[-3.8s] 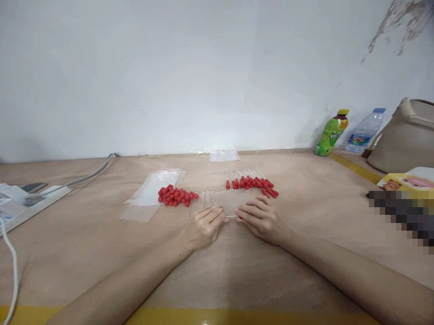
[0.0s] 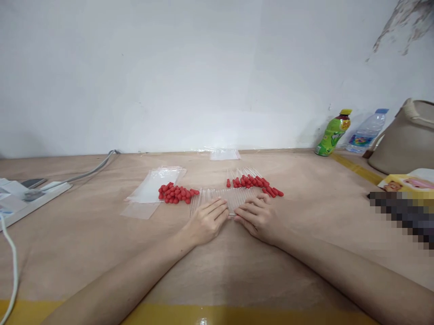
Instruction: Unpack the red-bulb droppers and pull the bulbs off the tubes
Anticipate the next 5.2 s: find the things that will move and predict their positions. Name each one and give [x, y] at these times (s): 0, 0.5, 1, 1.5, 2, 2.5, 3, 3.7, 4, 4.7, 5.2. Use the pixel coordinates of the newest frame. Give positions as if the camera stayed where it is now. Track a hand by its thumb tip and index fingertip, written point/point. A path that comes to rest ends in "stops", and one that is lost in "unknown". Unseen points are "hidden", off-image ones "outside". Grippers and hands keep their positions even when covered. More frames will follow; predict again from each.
red rubber bulb: [240, 215] [240, 218] [243, 219] [278, 182] [278, 184] [281, 181] [281, 181] [280, 179] [280, 186] [279, 190] [279, 190]
clear glass dropper tube: [225, 215] [223, 218] [225, 219] [205, 192] [210, 199] [211, 203] hidden hidden hidden hidden hidden
red rubber bulb: hidden hidden hidden hidden hidden hidden hidden [268, 181] [268, 181] [268, 181] [270, 171]
left hand: [228, 217]/[231, 213] [226, 220]/[230, 219] [223, 221]/[227, 220] [202, 198]/[211, 192] [210, 203]/[221, 195] [221, 217]/[222, 197] [221, 216]/[218, 203] [220, 214]/[219, 201] [220, 214]/[219, 202] [219, 212]/[218, 201] [216, 208]/[218, 198]
right hand: [237, 217]/[235, 214] [242, 221]/[236, 216] [250, 221]/[242, 218] [274, 186]/[273, 181] [279, 185]/[277, 183] [277, 186]/[274, 186] [276, 184]/[275, 184] [282, 182]/[281, 180] [279, 187]/[279, 189] [275, 180]/[275, 184] [268, 172]/[270, 176]

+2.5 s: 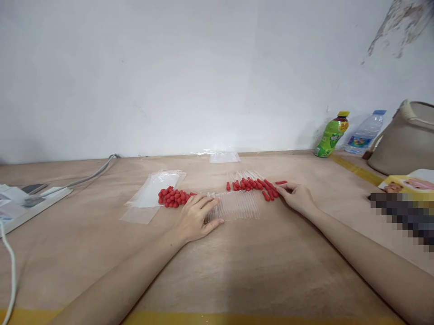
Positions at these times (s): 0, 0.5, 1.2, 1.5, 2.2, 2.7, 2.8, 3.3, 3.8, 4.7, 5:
red rubber bulb: [281, 182] [281, 182] [281, 181] [280, 188] [279, 193] [279, 193] [279, 193] [279, 193] [279, 193] [279, 193] hidden
red rubber bulb: hidden hidden [269, 183] [269, 183] [269, 183] [270, 173] [265, 172] [242, 215] [240, 221] [284, 175] [279, 177]
clear glass dropper tube: hidden hidden hidden hidden hidden [262, 163] [254, 161] [225, 215] [224, 221] [208, 193] [215, 199]
left hand: [222, 221]/[222, 200] [221, 219]/[219, 206] [221, 218]/[219, 205] [220, 217]/[219, 205] [219, 215]/[219, 204] [216, 212]/[219, 201] [213, 209]/[219, 197] [223, 217]/[229, 211] [225, 223]/[230, 220] [201, 199]/[210, 193] [214, 202]/[221, 199]
right hand: [278, 188]/[274, 188] [276, 186]/[275, 187] [283, 184]/[281, 182] [279, 189]/[279, 192] [275, 182]/[276, 186] [268, 175]/[270, 179] [266, 176]/[267, 175] [245, 217]/[239, 213] [240, 224]/[235, 221] [281, 176]/[282, 173] [279, 180]/[279, 178]

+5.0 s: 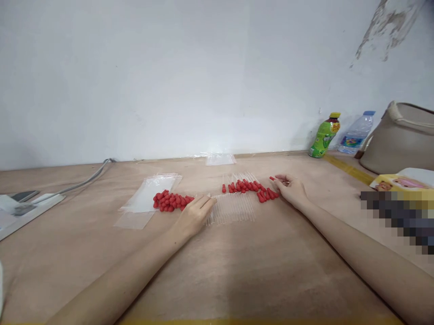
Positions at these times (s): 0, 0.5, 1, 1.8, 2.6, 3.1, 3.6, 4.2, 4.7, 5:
red rubber bulb: [274, 179] [271, 186] [272, 188] hidden hidden hidden hidden hidden hidden hidden
red rubber bulb: hidden hidden hidden [249, 185] [240, 213] [237, 218] [239, 220] [257, 205] [280, 177] [272, 182]
clear glass dropper tube: hidden hidden hidden hidden [222, 212] [222, 218] [223, 220] [211, 204] [208, 197] [213, 204]
left hand: [210, 205]/[217, 203] [221, 220]/[222, 210] [219, 222]/[221, 210] [213, 211]/[217, 204] [218, 214]/[226, 204] [223, 220]/[229, 218] [222, 222]/[228, 222] [207, 210]/[212, 208] [203, 202]/[208, 197] [212, 205]/[217, 205]
right hand: [274, 181]/[274, 179] [273, 186]/[274, 188] [272, 183]/[273, 184] [246, 182]/[248, 184] [249, 214]/[245, 211] [236, 221]/[232, 218] [240, 223]/[235, 221] [257, 208]/[253, 206] [280, 181]/[277, 175] [272, 185]/[273, 183]

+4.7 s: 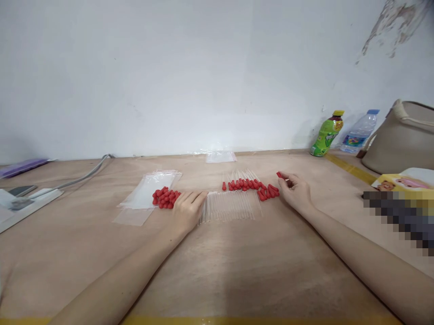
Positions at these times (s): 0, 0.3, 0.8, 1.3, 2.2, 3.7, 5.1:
red rubber bulb: [281, 175] [273, 181] [272, 186] [272, 187] hidden hidden hidden
clear glass dropper tube: [207, 194] [213, 201] [217, 206] hidden hidden hidden hidden
red rubber bulb: hidden hidden hidden hidden [257, 182] [243, 220] [271, 185]
clear glass dropper tube: hidden hidden hidden hidden [251, 174] [227, 219] [255, 201]
left hand: [203, 199]/[208, 194] [212, 203]/[217, 202] [224, 220]/[223, 205] [231, 231]/[229, 207] [229, 220]/[227, 202] [230, 222]/[232, 219] [267, 218]/[260, 204]
right hand: [281, 179]/[278, 174] [273, 184]/[273, 181] [270, 187]/[271, 187] [272, 182]/[277, 187] [256, 179]/[257, 183] [243, 222]/[237, 218] [271, 187]/[272, 186]

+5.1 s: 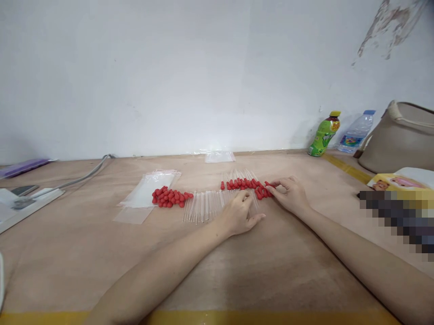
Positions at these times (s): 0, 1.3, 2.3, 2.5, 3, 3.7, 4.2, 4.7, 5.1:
red rubber bulb: hidden [259, 176] [237, 223] [237, 225] [261, 204] [278, 181] [276, 185] [275, 186] hidden
clear glass dropper tube: hidden [257, 163] [222, 223] [222, 224] [215, 215] [251, 200] [257, 206] stops
left hand: [264, 217]/[257, 204] [220, 226]/[225, 222] [224, 225]/[230, 222] [223, 226]/[229, 223] [209, 219]/[214, 216] [245, 201]/[247, 204] [269, 229]/[261, 208] [267, 218]/[258, 205] [224, 229]/[229, 222]
right hand: [268, 187]/[270, 185] [257, 171]/[258, 177] [235, 225]/[234, 223] [237, 226]/[234, 224] [261, 205]/[256, 201] [277, 180]/[279, 183] [275, 183]/[275, 184] [276, 181]/[275, 181] [265, 177]/[267, 180]

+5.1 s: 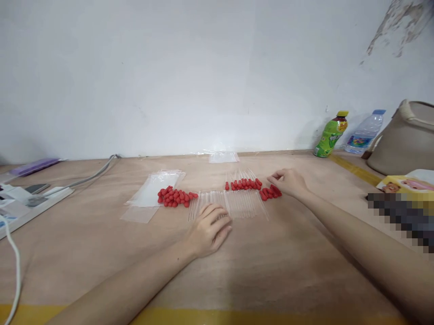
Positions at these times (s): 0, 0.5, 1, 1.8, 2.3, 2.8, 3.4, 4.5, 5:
red rubber bulb: [258, 183] [261, 177] [249, 213] [247, 221] [269, 198] [284, 180] [289, 175] [282, 177] hidden
clear glass dropper tube: hidden [250, 171] [233, 213] [231, 221] [222, 210] [248, 197] [260, 202] stops
left hand: [228, 229]/[234, 222] [229, 227]/[234, 224] [228, 215]/[236, 207] [232, 223]/[234, 222] [217, 214]/[221, 212] [241, 200]/[249, 198] [269, 209]/[262, 207] [241, 240]/[246, 231] [241, 237]/[244, 233]
right hand: [270, 178]/[272, 181] [257, 175]/[263, 177] [253, 217]/[246, 213] [248, 224]/[242, 220] [271, 199]/[267, 196] [280, 183]/[280, 182] [285, 178]/[286, 175] [279, 174]/[277, 178] [256, 181]/[264, 190]

